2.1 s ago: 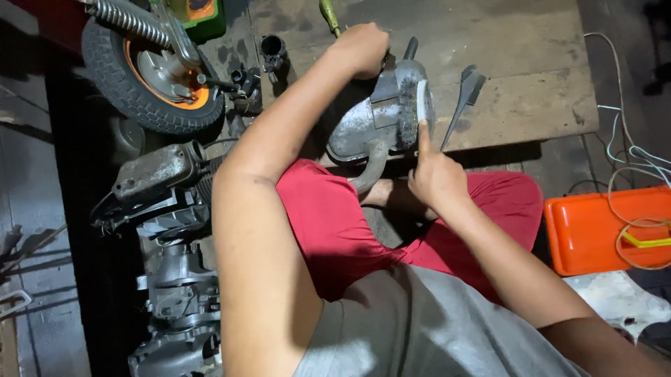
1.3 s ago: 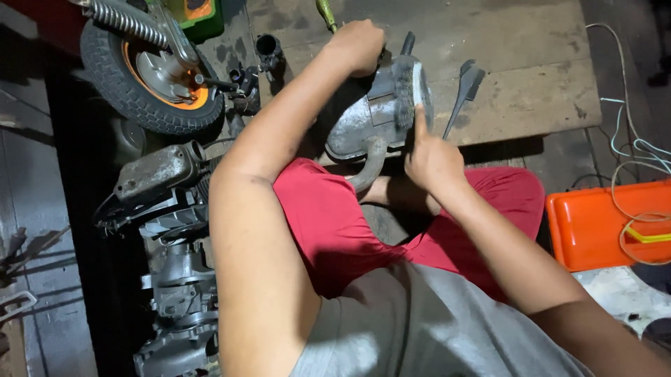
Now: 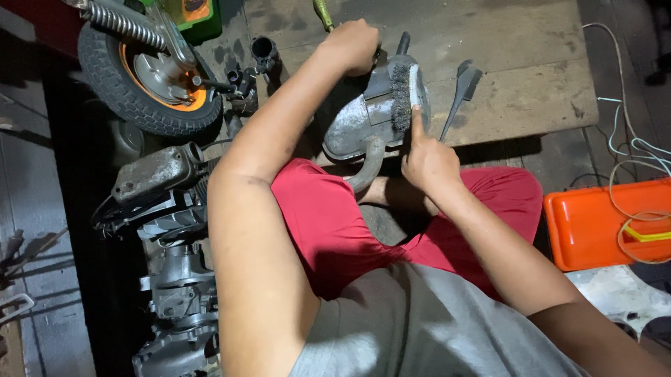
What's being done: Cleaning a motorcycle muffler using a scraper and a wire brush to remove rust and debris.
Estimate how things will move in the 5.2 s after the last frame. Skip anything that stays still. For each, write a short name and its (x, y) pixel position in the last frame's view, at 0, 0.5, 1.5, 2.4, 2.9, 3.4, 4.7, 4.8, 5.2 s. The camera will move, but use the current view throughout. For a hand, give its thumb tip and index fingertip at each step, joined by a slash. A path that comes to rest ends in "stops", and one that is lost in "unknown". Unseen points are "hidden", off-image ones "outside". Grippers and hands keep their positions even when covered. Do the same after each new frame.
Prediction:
right hand: (416, 156)/(424, 106) (415, 155)/(424, 106) (415, 157)/(424, 106) (414, 142)/(421, 93) (414, 149)/(423, 99) (413, 156)/(423, 109) (417, 156)/(425, 106) (416, 143)/(424, 92) (413, 154)/(424, 105)

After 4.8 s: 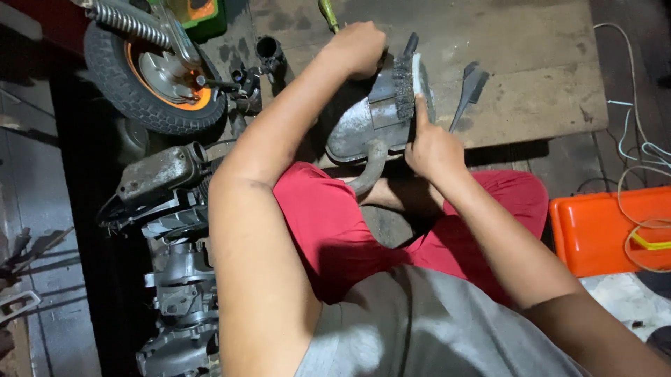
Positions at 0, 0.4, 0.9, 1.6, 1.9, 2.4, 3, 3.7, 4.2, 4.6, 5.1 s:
white-handled wire brush: (414, 91) (416, 101) (414, 100) (415, 112) (414, 109) (412, 107) (415, 111) (415, 110) (415, 106) (415, 123) (412, 122)
right hand: (419, 144)/(428, 93) (416, 155)/(427, 106) (417, 155)/(426, 105) (417, 167)/(427, 116) (417, 166)/(427, 115) (416, 162)/(425, 112) (417, 165)/(428, 116) (416, 164)/(428, 115) (416, 155)/(427, 109) (417, 177)/(427, 128) (416, 175)/(424, 127)

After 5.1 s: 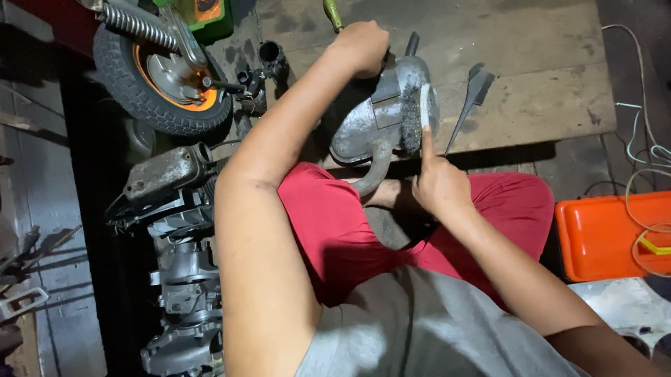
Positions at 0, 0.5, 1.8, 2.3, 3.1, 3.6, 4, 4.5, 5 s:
white-handled wire brush: (421, 121) (425, 117) (426, 126) (424, 107) (423, 109) (423, 109) (423, 110) (423, 111) (422, 124)
right hand: (424, 175)/(434, 127) (426, 173)/(437, 124) (424, 182)/(437, 133) (424, 162)/(434, 112) (424, 164)/(435, 114) (424, 164)/(434, 114) (423, 165)/(434, 115) (424, 165)/(435, 116) (425, 178)/(436, 129)

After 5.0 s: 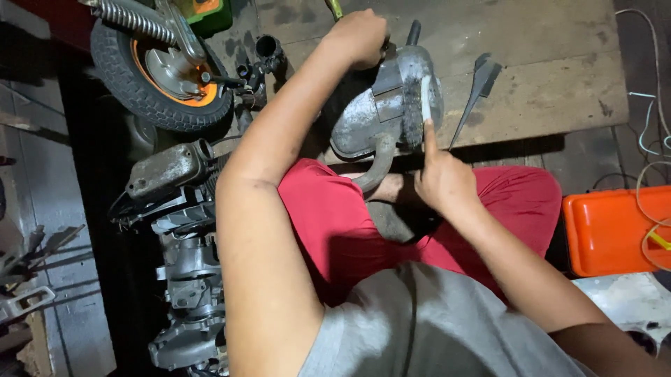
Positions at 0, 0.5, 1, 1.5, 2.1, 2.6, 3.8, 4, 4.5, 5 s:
white-handled wire brush: (424, 114) (426, 119) (425, 103) (424, 103) (426, 123) (423, 106) (423, 91) (426, 118) (427, 113) (425, 102)
right hand: (427, 170)/(438, 120) (428, 176)/(438, 124) (427, 161)/(438, 109) (427, 159)/(437, 109) (426, 176)/(440, 128) (425, 164)/(436, 111) (425, 147)/(435, 96) (428, 172)/(439, 123) (430, 170)/(440, 119) (428, 159)/(437, 109)

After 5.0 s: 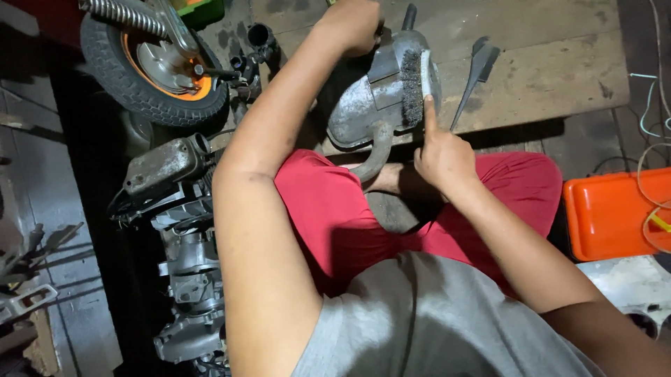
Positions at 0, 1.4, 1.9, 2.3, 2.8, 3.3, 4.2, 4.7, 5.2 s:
white-handled wire brush: (424, 90) (425, 93) (426, 95) (427, 104) (424, 98) (426, 98) stops

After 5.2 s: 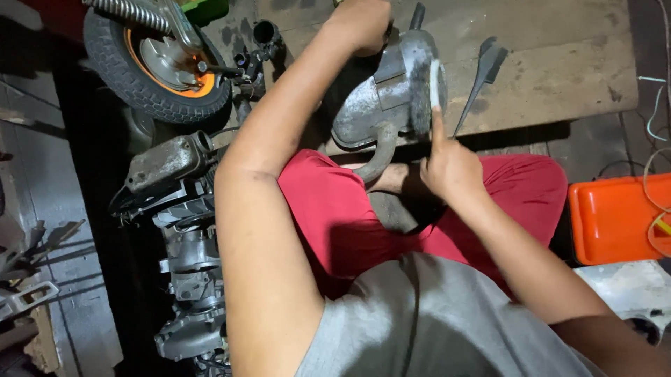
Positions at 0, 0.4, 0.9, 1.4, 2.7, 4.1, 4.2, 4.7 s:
white-handled wire brush: (432, 101) (424, 76) (429, 98) (429, 98) (426, 98) (426, 85) stops
right hand: (432, 159)/(445, 106) (426, 135)/(436, 83) (432, 156)/(443, 104) (432, 156)/(443, 104) (429, 157)/(439, 103) (428, 144)/(440, 90) stops

